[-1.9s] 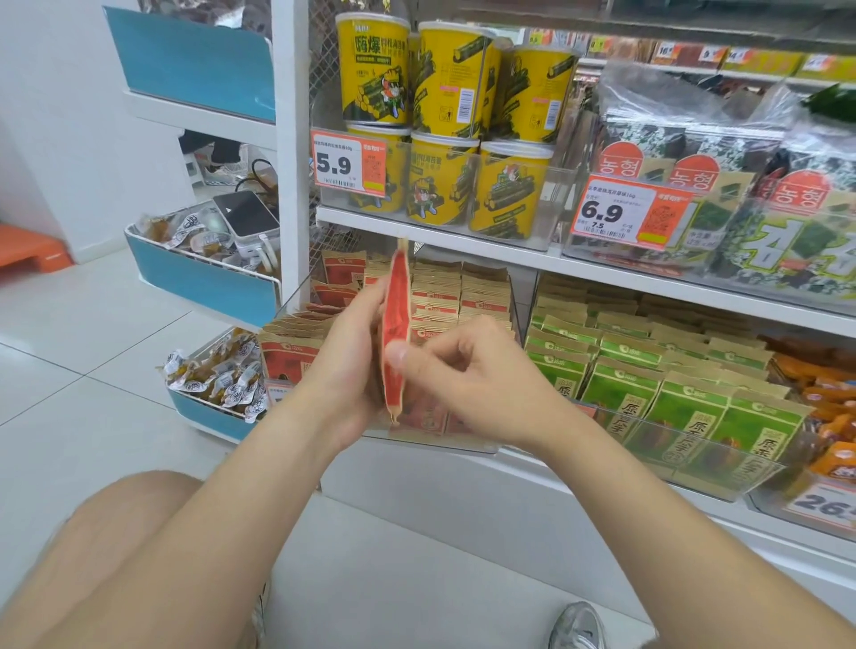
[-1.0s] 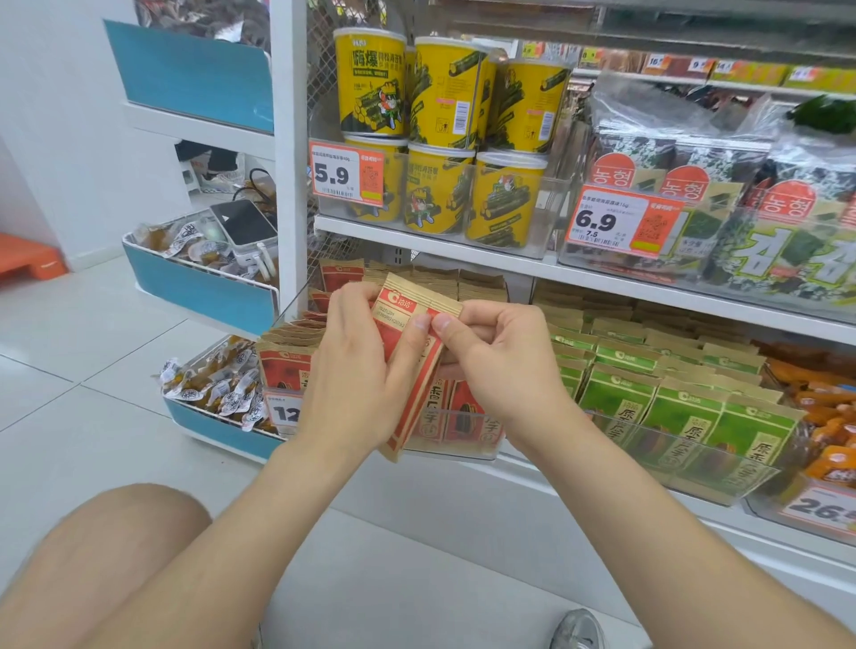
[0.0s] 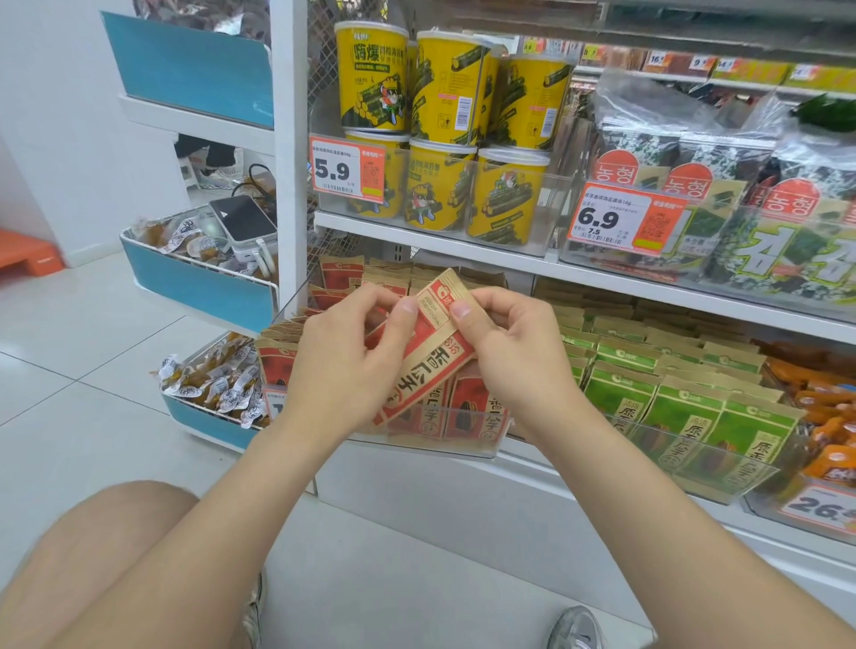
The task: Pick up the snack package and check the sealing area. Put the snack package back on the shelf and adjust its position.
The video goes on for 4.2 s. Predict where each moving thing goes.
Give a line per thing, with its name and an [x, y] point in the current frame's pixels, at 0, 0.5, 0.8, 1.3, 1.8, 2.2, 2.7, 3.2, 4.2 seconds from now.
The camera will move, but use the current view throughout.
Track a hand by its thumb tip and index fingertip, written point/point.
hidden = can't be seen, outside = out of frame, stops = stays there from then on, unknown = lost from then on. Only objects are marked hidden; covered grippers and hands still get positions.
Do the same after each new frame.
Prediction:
red and tan sunflower seed packet: [423, 348] [436, 383] [407, 371] [400, 377] [439, 349] [442, 334] [418, 329] [433, 333] [457, 367]
left hand: [414, 299]/[414, 310] [436, 345]/[444, 338] [388, 303]/[406, 313] [377, 306]/[400, 314] [412, 315]/[438, 338] [411, 300]/[429, 343] [387, 288]/[390, 306] [397, 304]/[407, 297] [419, 313]/[423, 304]
right hand: [457, 305]/[441, 316] [455, 310]/[446, 327] [449, 308]/[441, 322] [455, 320]/[432, 326] [498, 288]/[483, 298] [470, 300]/[466, 271] [453, 315]/[477, 290] [446, 330]/[467, 318] [468, 293]/[459, 299]

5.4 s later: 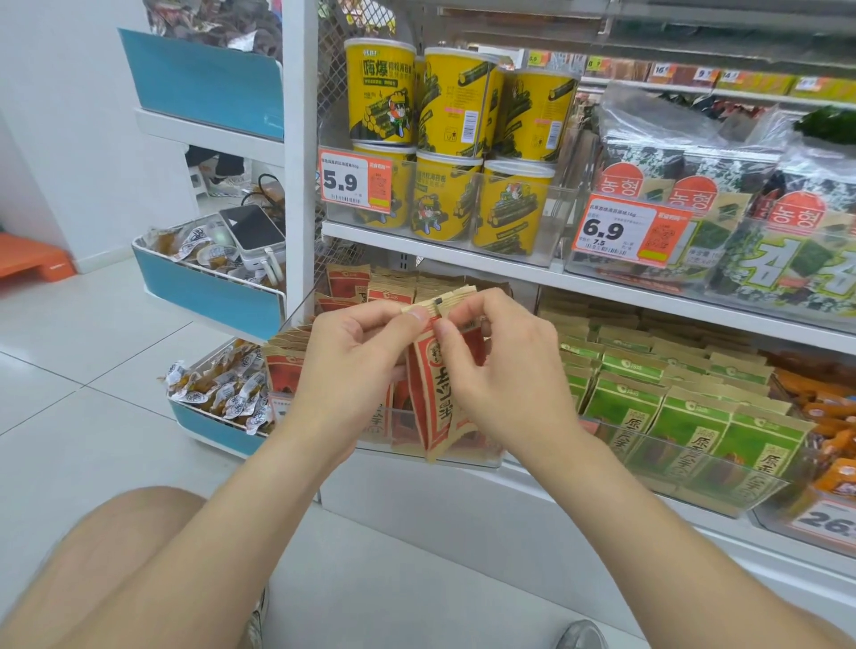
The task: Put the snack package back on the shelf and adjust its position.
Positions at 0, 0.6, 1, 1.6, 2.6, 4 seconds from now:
red and tan sunflower seed packet: [439, 375] [444, 370] [429, 361] [438, 362] [411, 382] [424, 329]
left hand: [417, 317]/[433, 329] [398, 299]/[421, 301] [419, 306]/[421, 308] [441, 336]/[450, 310] [442, 315]/[394, 276] [373, 299]/[387, 315]

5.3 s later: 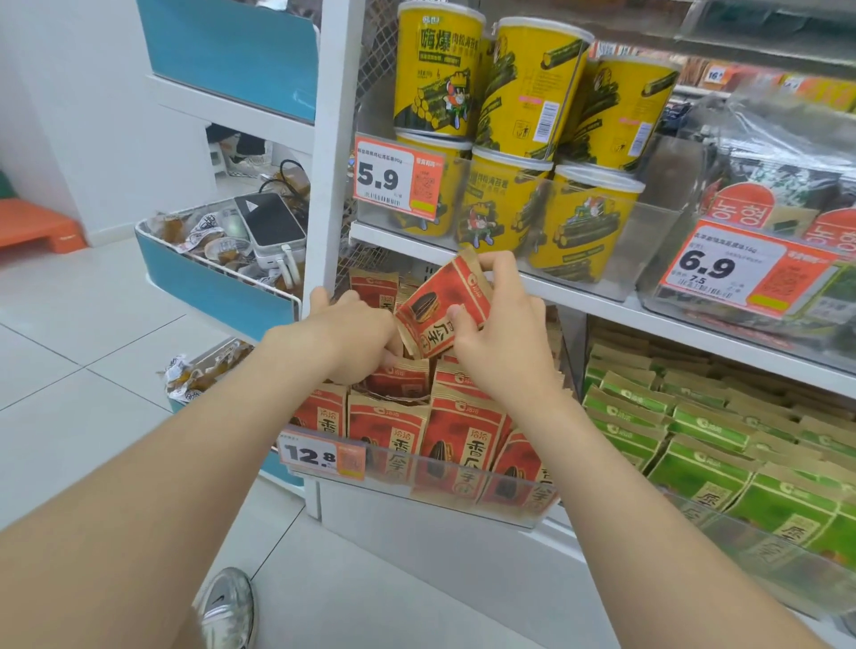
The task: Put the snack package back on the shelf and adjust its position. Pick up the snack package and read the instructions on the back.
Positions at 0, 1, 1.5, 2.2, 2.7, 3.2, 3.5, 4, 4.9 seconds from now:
red and tan sunflower seed packet: [443, 305] [415, 327] [412, 331] [400, 341] hidden hidden hidden hidden hidden
red and tan sunflower seed packet: hidden hidden hidden [415, 308] [471, 275] [510, 386] [514, 411] [509, 410] [536, 311]
left hand: [386, 349]/[391, 361] [389, 365]/[392, 362] [403, 365]/[402, 325] [413, 370]/[409, 385] [385, 326]/[400, 340] [485, 311]/[497, 296] [534, 309]/[519, 328] [514, 315]/[526, 318] [545, 344]/[558, 302]
right hand: [454, 308]/[467, 278] [427, 342]/[399, 330] [430, 343]/[404, 348] [426, 332]/[423, 320] [493, 253]/[502, 252] [544, 287]/[534, 296] [536, 322]/[517, 329] [538, 330]/[525, 329] [544, 323]/[537, 359]

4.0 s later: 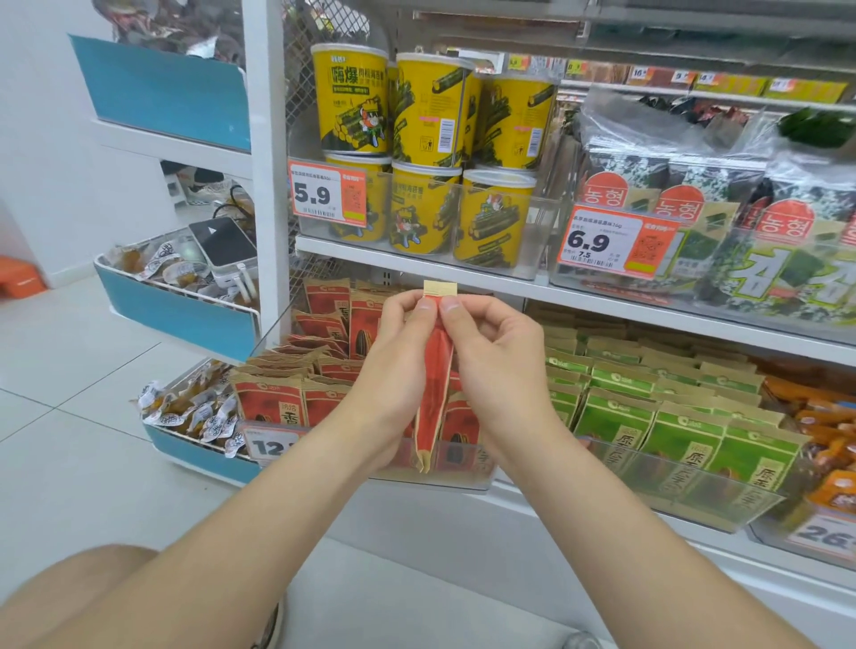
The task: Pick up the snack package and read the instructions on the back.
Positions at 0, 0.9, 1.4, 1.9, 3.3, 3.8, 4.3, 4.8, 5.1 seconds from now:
red and tan sunflower seed packet: [433, 377] [442, 291] [449, 304] [440, 314] [398, 303] [404, 313] [404, 335] [411, 364] [422, 364]
left hand: [428, 298]/[442, 300] [449, 317]/[459, 282] [446, 342]/[459, 291] [440, 333]/[457, 292] [391, 328]/[405, 347] [399, 349]/[423, 367] [395, 264]/[436, 299] [412, 272]/[439, 306] [415, 278]/[445, 311]
right hand: [449, 308]/[438, 308] [451, 301]/[448, 331] [462, 305]/[460, 335] [443, 329]/[455, 365] [397, 357]/[392, 371] [402, 368]/[410, 388] [397, 418]/[430, 441] [413, 326]/[421, 329] [433, 319]/[428, 332]

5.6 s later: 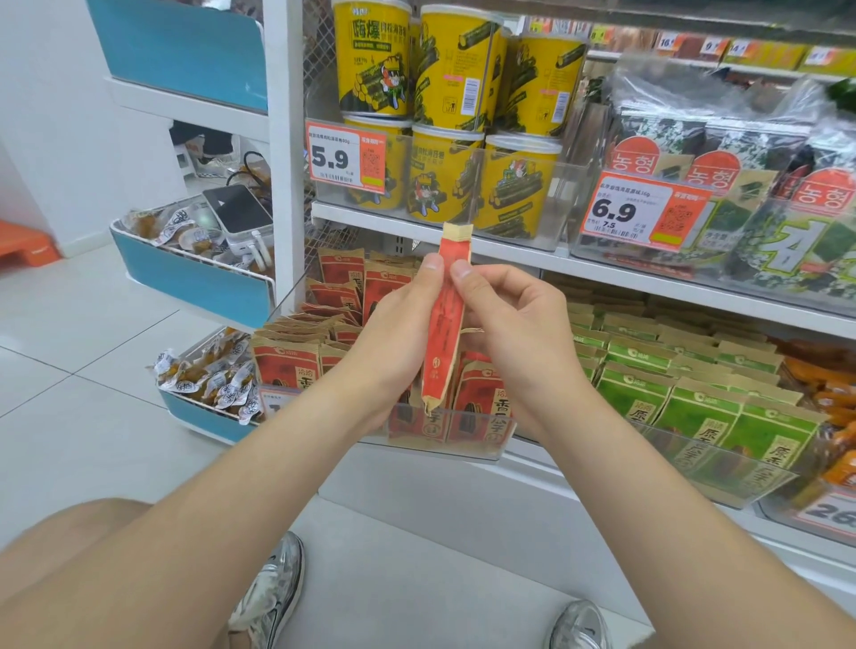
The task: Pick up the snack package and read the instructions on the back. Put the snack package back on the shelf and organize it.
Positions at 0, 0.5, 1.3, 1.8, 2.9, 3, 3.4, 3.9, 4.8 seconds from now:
red and tan sunflower seed packet: [444, 318] [437, 314] [440, 317] [449, 317] [464, 284] [465, 284] [472, 290] [470, 292] [489, 310]
left hand: [437, 256]/[479, 284] [443, 271]/[432, 235] [420, 264]/[427, 245] [433, 260]/[433, 251] [458, 322]/[448, 280] [454, 324]/[448, 286] [447, 317]/[458, 290] [449, 314]/[464, 309] [468, 351]/[487, 351]
right hand: [461, 273]/[452, 287] [466, 266]/[462, 278] [460, 272]/[448, 285] [478, 258]/[457, 263] [465, 283]/[468, 312] [463, 284]/[467, 313] [474, 289]/[486, 271] [516, 243]/[534, 230] [532, 241]/[519, 302]

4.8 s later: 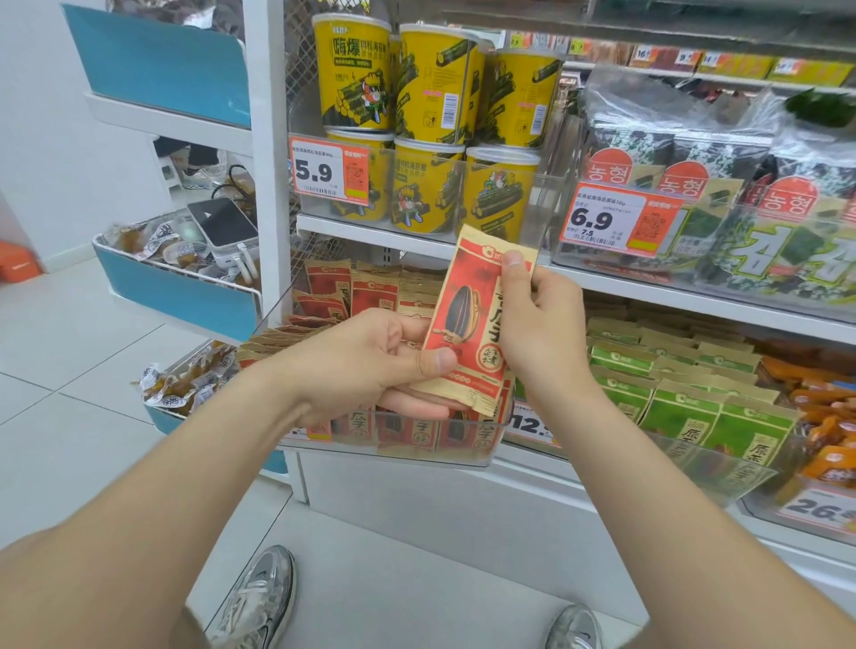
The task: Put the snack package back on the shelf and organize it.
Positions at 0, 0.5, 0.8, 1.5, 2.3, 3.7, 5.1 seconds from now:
red and tan sunflower seed packet: [472, 318] [460, 290] [428, 266] [370, 306] [364, 341] hidden hidden
red and tan sunflower seed packet: [374, 296] [374, 296] [374, 296] [365, 296] [358, 296] [414, 296] [438, 348]
left hand: [452, 360]/[471, 359] [411, 329]/[419, 321] [329, 323]/[339, 315] [360, 340]/[363, 326] [354, 334]/[360, 324] [391, 241]/[410, 257] [449, 288]/[453, 299]
right hand: [513, 251]/[502, 310] [483, 252]/[508, 254] [450, 259]/[476, 250] [380, 298]/[373, 307] [382, 295]/[372, 272] [459, 243]/[458, 239] [462, 287]/[454, 291]

